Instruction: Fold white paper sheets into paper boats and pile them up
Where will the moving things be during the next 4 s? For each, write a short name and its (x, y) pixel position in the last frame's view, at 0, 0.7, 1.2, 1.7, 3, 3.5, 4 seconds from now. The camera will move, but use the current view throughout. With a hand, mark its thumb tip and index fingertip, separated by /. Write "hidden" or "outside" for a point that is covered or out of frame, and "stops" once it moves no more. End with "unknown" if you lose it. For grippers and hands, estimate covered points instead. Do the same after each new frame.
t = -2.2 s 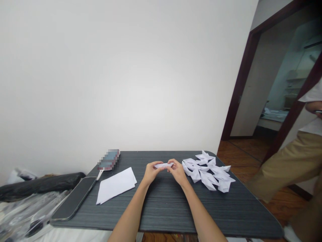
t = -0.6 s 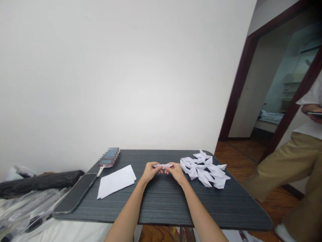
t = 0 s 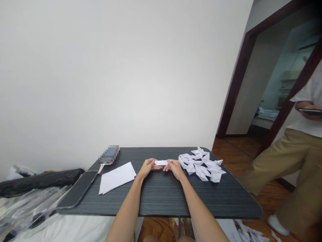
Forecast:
white paper boat: (161, 163) (161, 165) (175, 168) hidden hidden hidden hidden
white paper sheet: (118, 177) (118, 177) (118, 177) (118, 177) (115, 179) (114, 179) (107, 172)
left hand: (156, 159)/(159, 161) (156, 162)/(159, 164) (134, 184)/(134, 167) unknown
right hand: (168, 159)/(165, 163) (167, 162)/(164, 162) (180, 166)/(178, 158) (169, 172)/(165, 169) (172, 172)/(169, 168) (172, 172)/(170, 168) (174, 171)/(172, 166)

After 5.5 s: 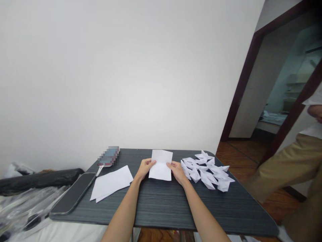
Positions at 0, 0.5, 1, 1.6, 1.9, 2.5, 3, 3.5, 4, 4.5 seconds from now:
white paper sheet: (161, 165) (163, 168) (163, 161) (161, 176) (165, 175) (165, 174) (164, 174) (164, 174) (164, 173) (157, 168)
left hand: (156, 162)/(158, 162) (155, 163)/(157, 164) (157, 164)/(157, 161) (161, 163)/(163, 161) (162, 164)/(163, 162) (161, 163)/(161, 162) (161, 162)/(161, 161) (160, 162)/(161, 161) (159, 161)/(160, 161) (152, 157)/(152, 157)
right hand: (168, 164)/(165, 163) (170, 166)/(168, 166) (169, 164)/(169, 159) (165, 165)/(164, 167) (166, 163)/(166, 164) (167, 162)/(167, 163) (167, 163)/(167, 163) (168, 163)/(167, 160) (170, 161)/(166, 163) (163, 170)/(162, 174)

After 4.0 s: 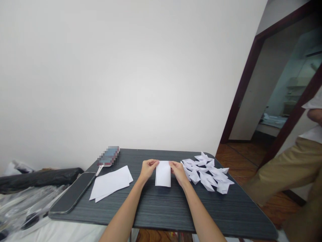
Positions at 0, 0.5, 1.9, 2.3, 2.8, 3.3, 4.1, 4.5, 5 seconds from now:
white paper sheet: (163, 173) (156, 168) (161, 168) (161, 163) (157, 162) (162, 164) (165, 166) (166, 165) (167, 169)
left hand: (159, 162)/(160, 162) (151, 158)/(152, 157) (158, 163)/(159, 164) (150, 158)/(152, 155) (153, 161)/(156, 158) (157, 160)/(157, 160) (158, 160)/(161, 161) (160, 162)/(162, 165) (162, 165)/(165, 169)
right hand: (169, 162)/(165, 163) (162, 171)/(161, 175) (166, 164)/(164, 167) (168, 164)/(165, 166) (174, 160)/(171, 159) (166, 163)/(164, 162) (169, 164)/(166, 161) (171, 164)/(167, 161) (173, 162)/(169, 161)

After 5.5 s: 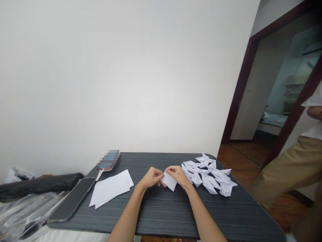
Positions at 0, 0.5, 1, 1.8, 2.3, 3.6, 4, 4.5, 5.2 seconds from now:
white paper sheet: (169, 180) (167, 180) (161, 186) (165, 181) (163, 180) (166, 171) (163, 172) (166, 172) (165, 173)
left hand: (166, 175)/(166, 182) (164, 175)/(161, 182) (161, 176)/(161, 181) (163, 173)/(164, 178) (161, 171)/(160, 176) (163, 176)/(164, 170) (161, 169)/(162, 170) (161, 169)/(164, 167) (162, 170)/(163, 163)
right hand: (166, 171)/(165, 173) (167, 173)/(165, 170) (164, 177)/(165, 177) (166, 171)/(164, 173) (163, 174)/(162, 177) (170, 167)/(168, 160) (165, 171)/(165, 168) (168, 169)/(171, 171) (167, 169)/(170, 162)

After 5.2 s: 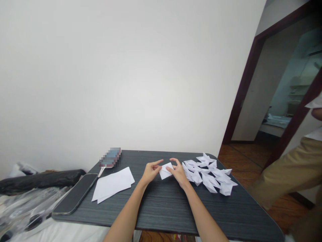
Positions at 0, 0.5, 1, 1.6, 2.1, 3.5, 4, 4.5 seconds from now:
left hand: (162, 167)/(163, 160) (163, 167)/(164, 160) (160, 173)/(168, 170) (163, 170)/(163, 176) (160, 167)/(161, 172) (162, 169)/(161, 177) (163, 170)/(163, 176) (161, 164)/(165, 166)
right hand: (167, 167)/(170, 160) (167, 169)/(169, 157) (167, 169)/(165, 166) (166, 170)/(165, 177) (167, 171)/(162, 168) (166, 171)/(164, 171) (167, 170)/(165, 172) (168, 166)/(166, 168)

